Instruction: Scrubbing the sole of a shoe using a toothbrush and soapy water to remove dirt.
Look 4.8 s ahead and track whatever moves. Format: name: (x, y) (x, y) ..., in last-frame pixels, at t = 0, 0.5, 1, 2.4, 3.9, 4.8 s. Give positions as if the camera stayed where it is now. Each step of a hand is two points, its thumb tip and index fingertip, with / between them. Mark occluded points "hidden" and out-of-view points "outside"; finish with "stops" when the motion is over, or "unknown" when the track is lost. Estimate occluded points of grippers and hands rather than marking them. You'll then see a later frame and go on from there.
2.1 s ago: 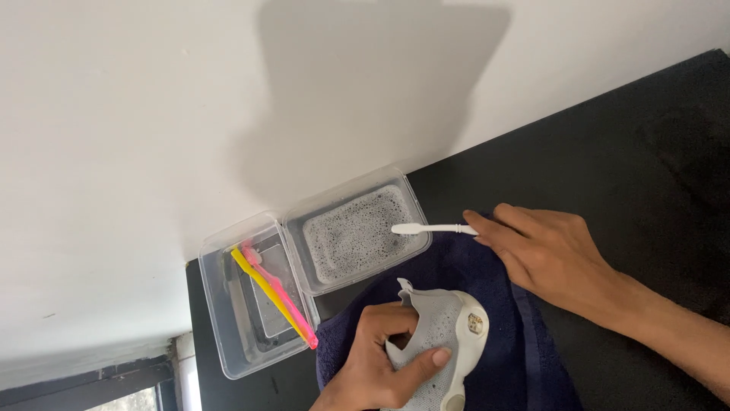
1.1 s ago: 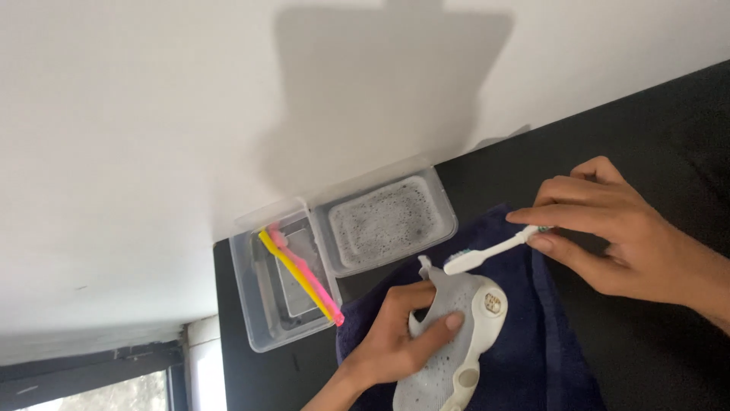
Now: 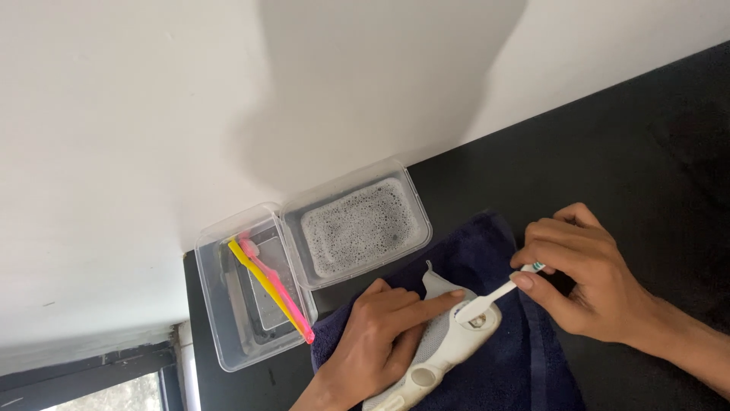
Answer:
white and teal toothbrush: (521, 276) (520, 285) (519, 293) (533, 292) (537, 275) (560, 253)
small grey sneaker with beige sole: (439, 348) (439, 347) (429, 348) (452, 349) (451, 324) (452, 323)
left hand: (421, 315)/(461, 295) (423, 306)/(452, 290) (421, 300)/(452, 277) (438, 363)/(457, 284) (459, 406)/(452, 278) (457, 400)/(449, 278)
right hand: (512, 275)/(513, 277) (512, 290)/(510, 281) (507, 300)/(503, 286) (533, 304)/(497, 267) (498, 314)/(532, 285) (520, 272)/(555, 257)

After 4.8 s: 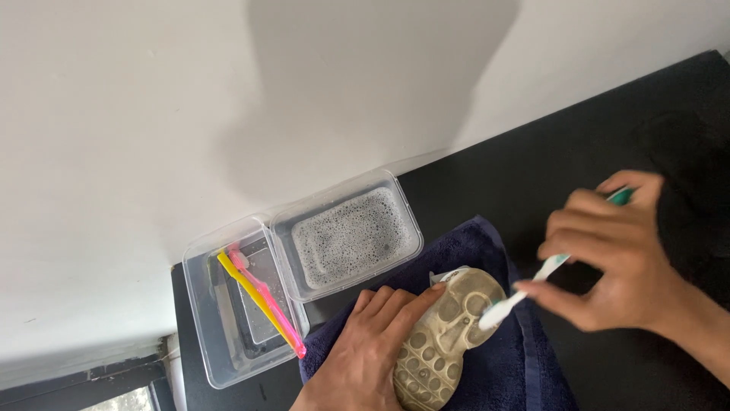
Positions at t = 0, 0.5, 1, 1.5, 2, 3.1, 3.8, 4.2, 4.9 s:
white and teal toothbrush: (551, 264) (537, 282) (537, 280) (563, 255) (535, 289) (543, 287) (542, 286) (554, 282) (541, 292)
right hand: (512, 283)/(546, 268) (498, 308)/(535, 290) (503, 310)/(531, 287) (516, 270)/(558, 262) (497, 311)/(535, 292) (501, 296)/(545, 288) (495, 307)/(539, 288) (507, 293)/(552, 287) (495, 307)/(537, 295)

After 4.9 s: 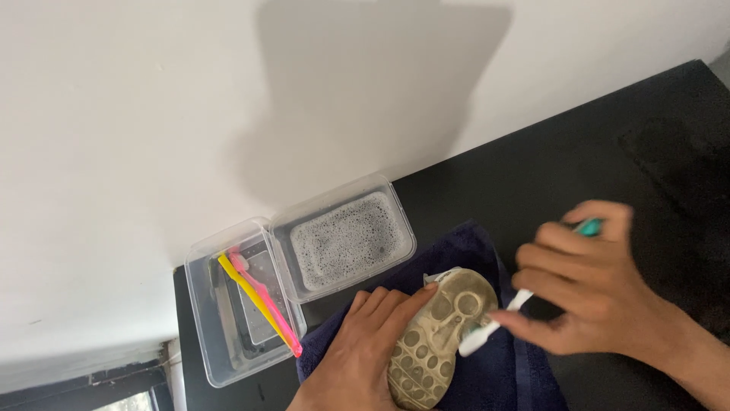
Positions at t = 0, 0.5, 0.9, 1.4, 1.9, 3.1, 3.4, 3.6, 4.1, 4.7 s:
white and teal toothbrush: (527, 292) (542, 286) (525, 293) (537, 289) (517, 297) (541, 269) (543, 269) (521, 291) (541, 281) (521, 301)
right hand: (484, 308)/(523, 296) (510, 292)/(543, 287) (488, 310)/(521, 295) (500, 302)/(537, 286) (479, 314)/(516, 296) (499, 267)/(545, 270) (501, 267)/(544, 268) (483, 297)/(523, 291) (510, 282)/(537, 279) (491, 307)/(518, 299)

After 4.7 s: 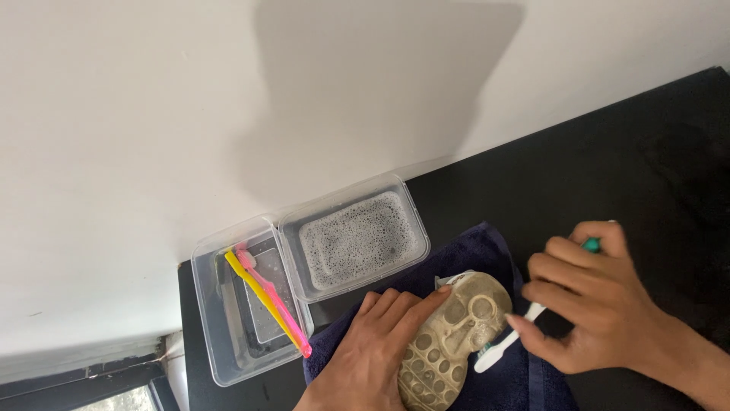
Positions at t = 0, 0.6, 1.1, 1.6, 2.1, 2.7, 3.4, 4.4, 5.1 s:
white and teal toothbrush: (537, 306) (566, 284) (552, 295) (534, 303) (556, 280) (545, 292) (564, 277) stops
right hand: (506, 312)/(534, 304) (534, 282)/(559, 277) (522, 293)/(546, 292) (504, 306)/(529, 300) (523, 277)/(548, 278) (519, 295)/(537, 295) (537, 270)/(560, 279) (535, 259)/(558, 268) (527, 270)/(551, 269)

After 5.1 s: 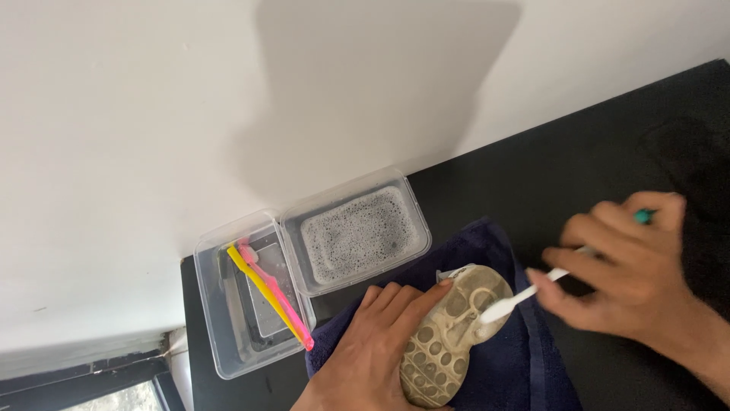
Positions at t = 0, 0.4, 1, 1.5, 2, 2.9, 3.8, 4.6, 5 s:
white and teal toothbrush: (563, 269) (563, 271) (569, 268) (542, 290) (565, 271) (543, 286) (559, 280) (563, 279) (565, 277)
right hand: (528, 263)/(551, 262) (533, 266)/(554, 263) (537, 262)/(556, 259) (510, 294)/(528, 287) (533, 268)/(549, 264) (508, 290)/(529, 288) (524, 277)/(546, 273) (529, 279)/(550, 271) (526, 274)/(548, 268)

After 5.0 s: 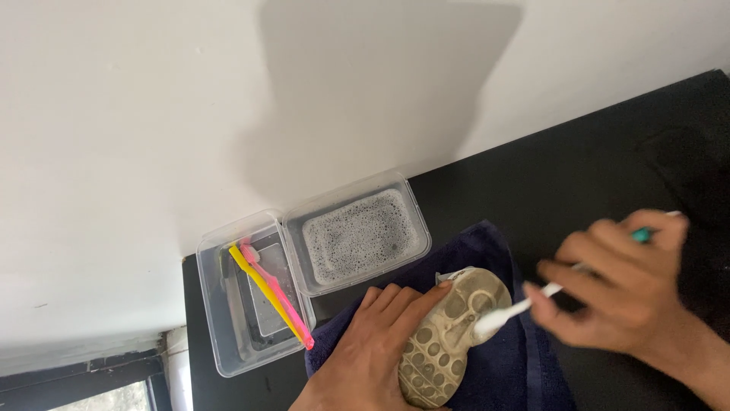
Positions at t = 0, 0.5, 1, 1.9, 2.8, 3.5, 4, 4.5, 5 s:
white and teal toothbrush: (561, 282) (559, 284) (537, 303) (553, 293) (565, 283) (547, 296) (566, 275) (572, 273) (544, 294)
right hand: (523, 278)/(545, 274) (523, 285)/(544, 277) (501, 307)/(522, 303) (520, 292)/(538, 287) (530, 280)/(547, 276) (516, 294)/(531, 295) (536, 271)/(547, 274) (537, 267)/(551, 269) (514, 295)/(528, 291)

